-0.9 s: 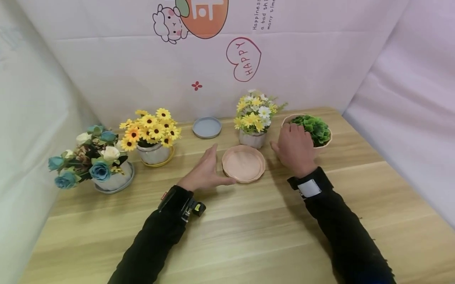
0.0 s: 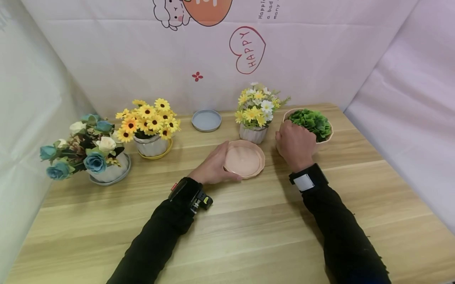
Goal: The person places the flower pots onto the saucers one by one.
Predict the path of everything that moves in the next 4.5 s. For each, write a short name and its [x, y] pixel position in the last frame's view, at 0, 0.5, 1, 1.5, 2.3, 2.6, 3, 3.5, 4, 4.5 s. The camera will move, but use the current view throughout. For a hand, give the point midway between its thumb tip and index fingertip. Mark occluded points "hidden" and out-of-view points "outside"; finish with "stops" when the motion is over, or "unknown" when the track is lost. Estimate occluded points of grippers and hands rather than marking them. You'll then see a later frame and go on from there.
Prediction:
pink saucer: [244, 159] [242, 161] [240, 163] [238, 166] [234, 176] [232, 180] stops
pink pot with green leafy plant: [305, 133] [305, 133] [305, 132] [305, 132] [305, 132] [304, 132] [304, 133] [301, 139] [294, 144] [281, 139]
left hand: [240, 158] [238, 160] [237, 162] [236, 165] [231, 175] [228, 179] stops
right hand: [289, 134] [288, 133] [288, 133] [288, 134] [288, 134] [288, 134] [288, 136] [288, 141] [285, 143] [266, 152]

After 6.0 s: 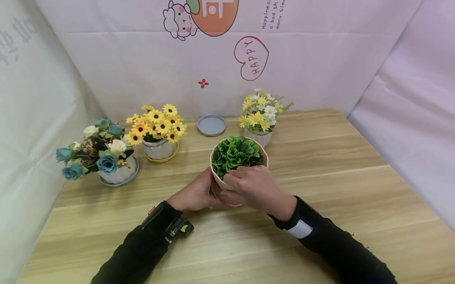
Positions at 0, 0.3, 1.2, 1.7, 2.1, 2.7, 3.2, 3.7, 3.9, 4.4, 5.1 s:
pink saucer: hidden [234, 193] [237, 192] [236, 193] [236, 193] [228, 194] [209, 194] [189, 194] [182, 193] [166, 192] [157, 189]
pink pot with green leafy plant: [238, 164] [239, 166] [239, 166] [239, 166] [237, 166] [226, 167] [205, 169] [184, 168] [177, 167] [160, 165] [150, 163]
left hand: [231, 182] [232, 181] [232, 169] [229, 165] [230, 165] [218, 166] [199, 164] [180, 161] [175, 160] [159, 157] [150, 154]
right hand: [234, 191] [235, 189] [251, 171] [253, 162] [251, 164] [239, 167] [218, 167] [198, 166] [189, 166] [172, 163] [162, 160]

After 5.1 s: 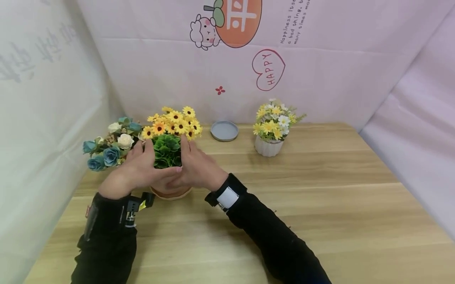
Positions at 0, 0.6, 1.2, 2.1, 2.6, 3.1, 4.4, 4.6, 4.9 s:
small blue-gray saucer: [224, 131] [224, 131] [224, 131] [224, 131] [225, 130] [225, 130] [228, 143] [228, 145] [229, 148]
left hand: [168, 153] [177, 151] [220, 158] [230, 134] [226, 128] [227, 128] [229, 141] [229, 143] [229, 146]
right hand: [179, 159] [210, 153] [291, 141] [273, 125] [269, 128] stops

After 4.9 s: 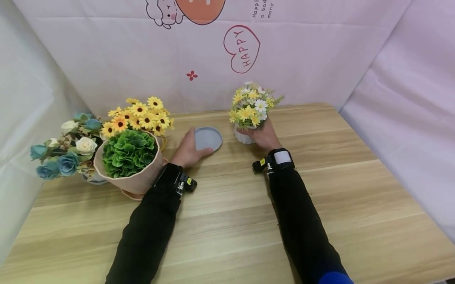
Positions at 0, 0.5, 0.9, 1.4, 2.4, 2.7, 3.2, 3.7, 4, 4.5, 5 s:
small blue-gray saucer: [206, 140] [208, 149] [210, 157] [213, 164] [212, 164] [212, 166] stops
white pot with yellow and white flowers: [249, 114] [249, 114] [249, 115] [249, 115] [217, 122] [203, 133] [202, 137] [201, 140] [202, 140] [202, 141] [205, 143]
left hand: [206, 137] [208, 146] [210, 154] [213, 161] [213, 159] [212, 158] [209, 156] unknown
right hand: [249, 116] [248, 116] [248, 115] [248, 116] [212, 125] [199, 135] [198, 139] [197, 143] [198, 144] [198, 145] [203, 147]

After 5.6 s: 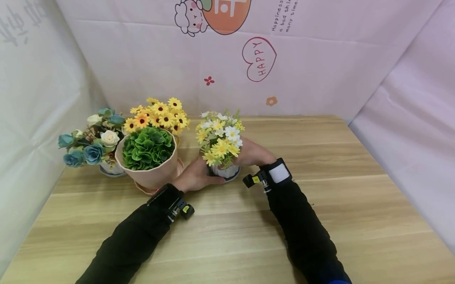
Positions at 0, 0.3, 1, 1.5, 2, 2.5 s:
left hand: [226, 161] [226, 161] [226, 162] [231, 169] [229, 165] unknown
right hand: [224, 147] [224, 147] [233, 157] [232, 165] [222, 157] unknown

